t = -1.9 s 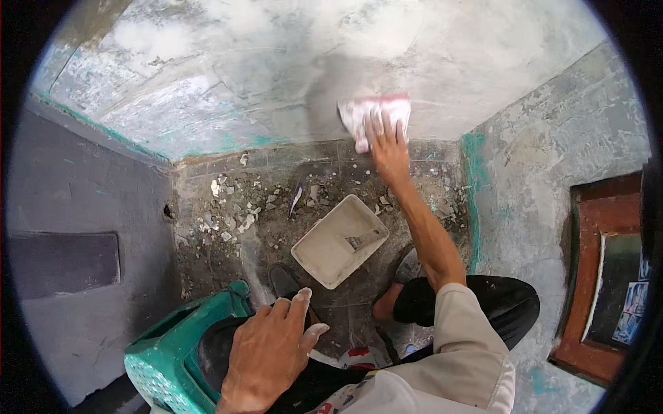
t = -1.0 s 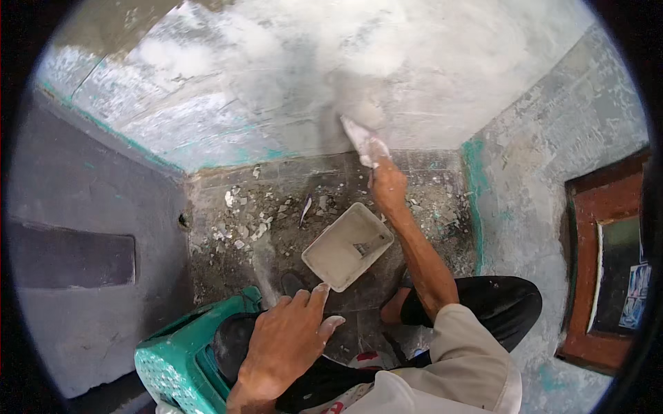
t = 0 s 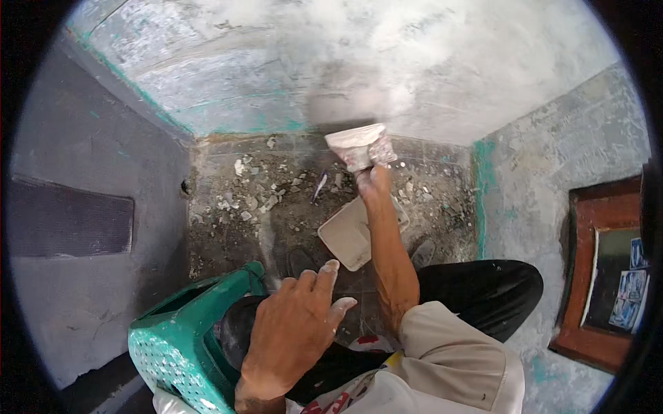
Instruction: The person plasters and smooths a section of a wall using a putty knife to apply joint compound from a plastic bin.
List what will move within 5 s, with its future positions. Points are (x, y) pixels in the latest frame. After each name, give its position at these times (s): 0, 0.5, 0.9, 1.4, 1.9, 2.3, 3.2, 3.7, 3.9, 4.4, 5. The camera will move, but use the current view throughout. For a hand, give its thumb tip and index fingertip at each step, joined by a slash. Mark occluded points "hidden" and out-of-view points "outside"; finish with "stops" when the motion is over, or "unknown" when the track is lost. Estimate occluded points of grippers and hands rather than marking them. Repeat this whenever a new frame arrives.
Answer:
wide red plaster scraper: (362, 146) (421, 125) (444, 105) (436, 113) (446, 118) (347, 116) (445, 148) (429, 108) (469, 152) (452, 109) (446, 119)
left hand: (353, 304)/(331, 268) (363, 298)/(345, 259) (373, 297)/(355, 260) (371, 297)/(351, 260) (363, 301)/(345, 263) (362, 301)/(344, 264) (368, 304)/(353, 265) (379, 295)/(363, 261) (382, 292)/(370, 259) stops
right hand: (374, 145)/(371, 138) (434, 125)/(433, 118) (449, 119)/(451, 109) (437, 112)/(435, 112) (432, 129)/(432, 131) (347, 138)/(349, 132) (449, 156)/(449, 152) (432, 120)/(429, 123) (465, 154)/(464, 153) (456, 129)/(451, 132) (452, 131)/(452, 135)

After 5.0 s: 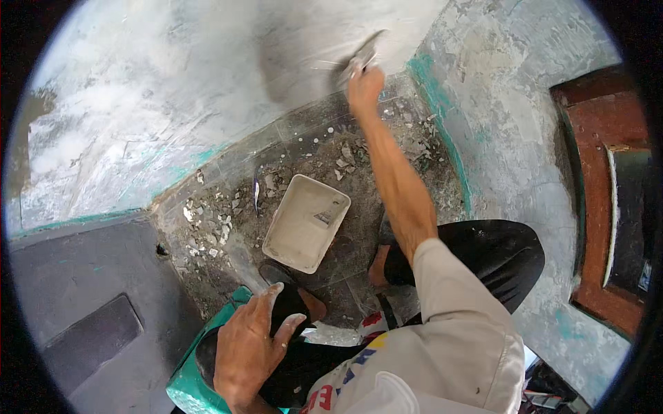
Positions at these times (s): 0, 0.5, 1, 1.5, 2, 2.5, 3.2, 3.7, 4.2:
wide red plaster scraper: (362, 55) (394, 53) (348, 93) (375, 73) (403, 68) hidden hidden hidden outside
left hand: (305, 319)/(280, 290) (301, 325)/(275, 297) (302, 326)/(280, 296) (304, 324)/(275, 297) (318, 322)/(284, 288) (298, 318)/(268, 291) (306, 316)/(278, 287) stops
right hand: (375, 65)/(380, 69) (382, 61)/(385, 63) (356, 111)/(359, 103) (380, 79)/(379, 82) (411, 85)/(407, 83) unknown

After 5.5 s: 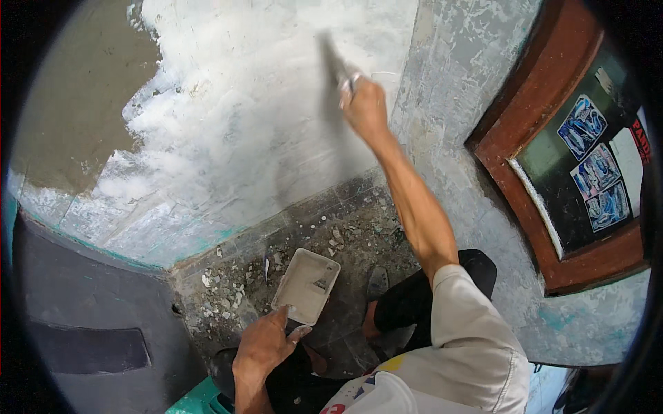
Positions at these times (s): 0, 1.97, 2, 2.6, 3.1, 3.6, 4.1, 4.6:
wide red plaster scraper: (336, 62) (337, 131) (325, 141) (339, 101) (413, 68) (314, 112) (347, 64) (433, 48)
right hand: (354, 79)/(359, 82) (345, 145)/(346, 147) (338, 155)/(338, 156) (341, 125)/(341, 123) (409, 80)/(413, 88) (332, 123)/(334, 125) (351, 87)/(354, 90) (434, 61)/(439, 58)

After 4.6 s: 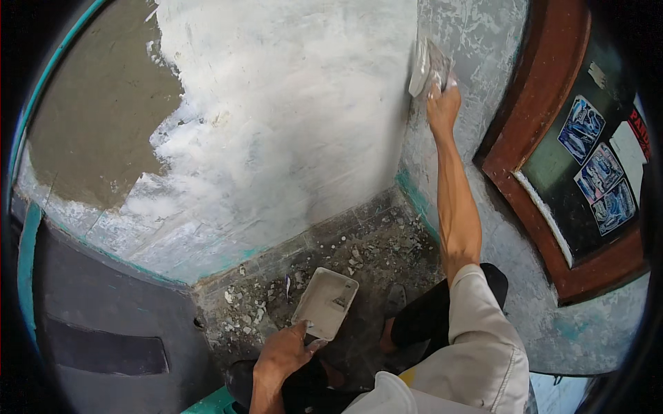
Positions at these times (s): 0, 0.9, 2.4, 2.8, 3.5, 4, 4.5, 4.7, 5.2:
wide red plaster scraper: (430, 67) (334, 79) (376, 178) (407, 159) (389, 176) (377, 207) (323, 209) (376, 209) (373, 195)
left hand: (322, 345)/(302, 332) (327, 343)/(306, 328) (320, 346)/(303, 330) (315, 350)/(290, 339) (320, 347)/(302, 332) (324, 344)/(307, 328) (326, 342)/(307, 327) (324, 342)/(304, 330) (320, 346)/(304, 334)
right hand: (432, 80)/(436, 77) (338, 105)/(338, 103) (381, 195)/(380, 194) (401, 170)/(403, 169) (385, 190)/(387, 189) (378, 211)/(376, 213) (328, 221)/(328, 224) (376, 213)/(378, 211) (378, 201)/(380, 199)

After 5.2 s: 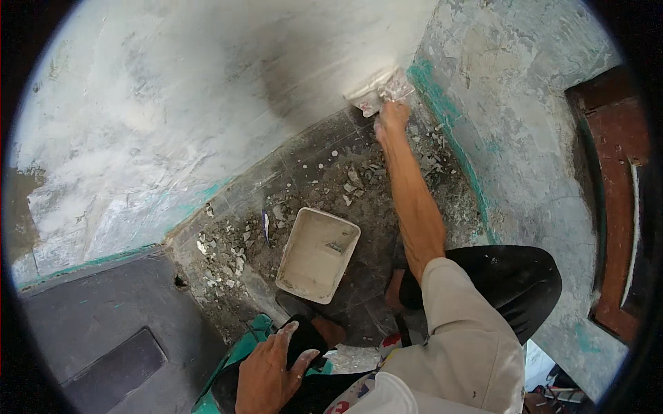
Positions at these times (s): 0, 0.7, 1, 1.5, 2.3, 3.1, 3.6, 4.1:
wide red plaster scraper: (379, 90) (403, 69) (403, 85) (408, 80) outside hidden hidden hidden
left hand: (316, 356)/(293, 332) (317, 355)/(296, 320) (318, 357)/(286, 332) (319, 353)/(289, 330) (313, 345)/(283, 321) (295, 335)/(274, 310) (311, 342)/(287, 313) (308, 340)/(287, 315)
right hand: (387, 100)/(389, 96) (405, 62)/(407, 67) (414, 87)/(412, 91) (408, 87)/(409, 84) outside unknown

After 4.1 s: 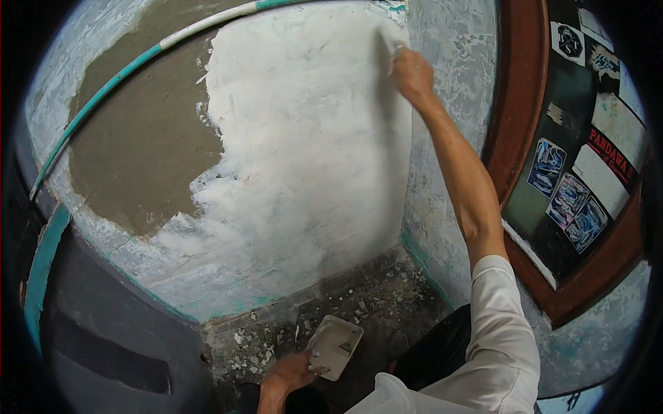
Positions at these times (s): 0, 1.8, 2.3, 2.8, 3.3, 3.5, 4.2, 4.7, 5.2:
wide red plaster scraper: (390, 47) (224, 313) (244, 295) (256, 291) (285, 312) (289, 316) (295, 305) (302, 304) (308, 306)
small metal putty knife: (346, 345) hidden hidden (327, 284) (304, 289) (289, 282) (406, 45) (378, 26) (399, 45)
left hand: (322, 371)/(309, 359) (223, 340)/(224, 332) (233, 324)/(231, 315) (240, 321)/(238, 306) (271, 330)/(264, 312) (284, 329)/(274, 310) (273, 326)/(267, 315) (282, 324)/(275, 314) (286, 325)/(280, 313)
right hand: (391, 56)/(393, 56) (343, 352)/(344, 349) (352, 342)/(351, 340) (371, 299)/(352, 282) (344, 305)/(323, 288) (331, 301)/(313, 282) (395, 67)/(395, 64) (370, 42)/(373, 41) (401, 66)/(403, 63)

